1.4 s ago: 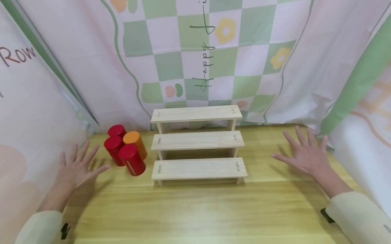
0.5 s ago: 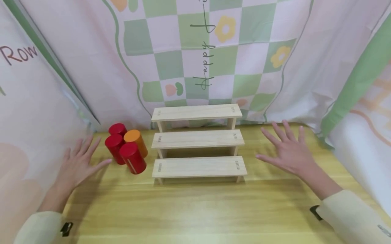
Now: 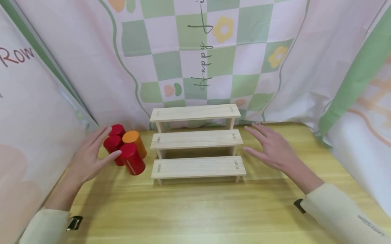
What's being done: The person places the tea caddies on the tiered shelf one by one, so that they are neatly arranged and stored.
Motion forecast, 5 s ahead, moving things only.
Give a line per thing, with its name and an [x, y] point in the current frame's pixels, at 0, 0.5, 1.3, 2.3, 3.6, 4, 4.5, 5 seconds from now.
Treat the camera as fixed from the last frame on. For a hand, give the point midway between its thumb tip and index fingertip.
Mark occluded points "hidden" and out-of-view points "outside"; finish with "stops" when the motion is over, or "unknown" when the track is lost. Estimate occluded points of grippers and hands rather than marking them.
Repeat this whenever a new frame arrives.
red tea caddy: [133, 159] [133, 159] [133, 158] [135, 158] [132, 144] [133, 143] [130, 138] [137, 135]
left hand: [125, 140] [136, 146] [139, 151] [139, 149] [135, 134] [137, 133] [133, 127] [140, 123]
right hand: [253, 138] [244, 132] stops

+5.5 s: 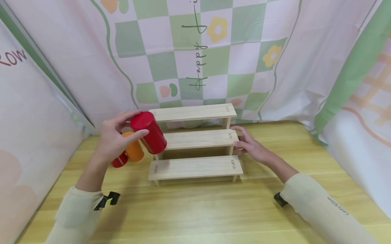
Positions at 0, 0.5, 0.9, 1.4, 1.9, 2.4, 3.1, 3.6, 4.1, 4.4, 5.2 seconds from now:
red tea caddy: [149, 133] [165, 128] [176, 123] [189, 116] [199, 110] [210, 119] [215, 123] stops
left hand: [152, 120] [169, 115] [181, 110] [194, 102] [205, 96] [217, 105] [224, 111] [225, 112] [226, 112] [226, 111] [222, 112]

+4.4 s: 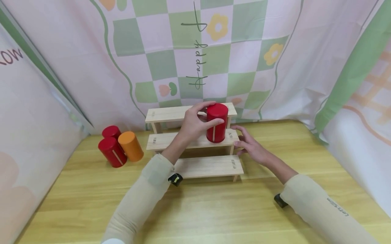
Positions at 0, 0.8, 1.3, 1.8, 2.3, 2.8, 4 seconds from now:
left hand: [227, 111] [222, 111] [205, 117] [186, 122] [166, 125] [147, 132] [118, 141]

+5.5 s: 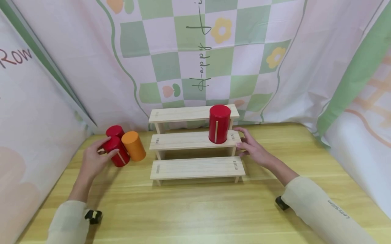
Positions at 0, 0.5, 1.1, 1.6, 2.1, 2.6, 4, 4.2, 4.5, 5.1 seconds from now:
red tea caddy: [116, 151] [113, 150] [106, 138] [105, 136] [99, 134] [100, 128] [143, 127] [146, 127] [156, 129] [170, 127]
left hand: [122, 143] [118, 141] [112, 128] [111, 125] [105, 123] [104, 115] [146, 115] [151, 116] [161, 117] [176, 116]

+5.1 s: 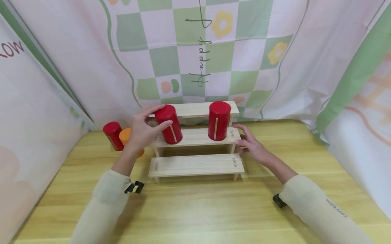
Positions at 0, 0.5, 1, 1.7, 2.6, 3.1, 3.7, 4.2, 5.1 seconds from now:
left hand: [175, 113] [180, 112] [181, 112] [181, 112] [164, 117] [145, 124] [138, 131] [138, 134] [138, 135]

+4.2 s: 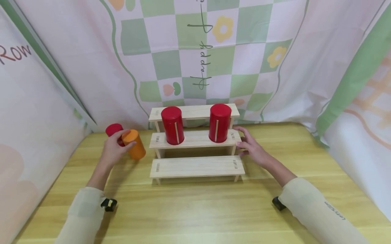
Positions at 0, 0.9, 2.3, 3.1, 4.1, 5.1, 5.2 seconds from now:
orange tea caddy: [134, 144] [135, 146] [137, 139] [132, 131] [144, 131] [154, 135] [156, 136]
left hand: [140, 136] [140, 137] [142, 131] [136, 123] [143, 123] [153, 133] [154, 133]

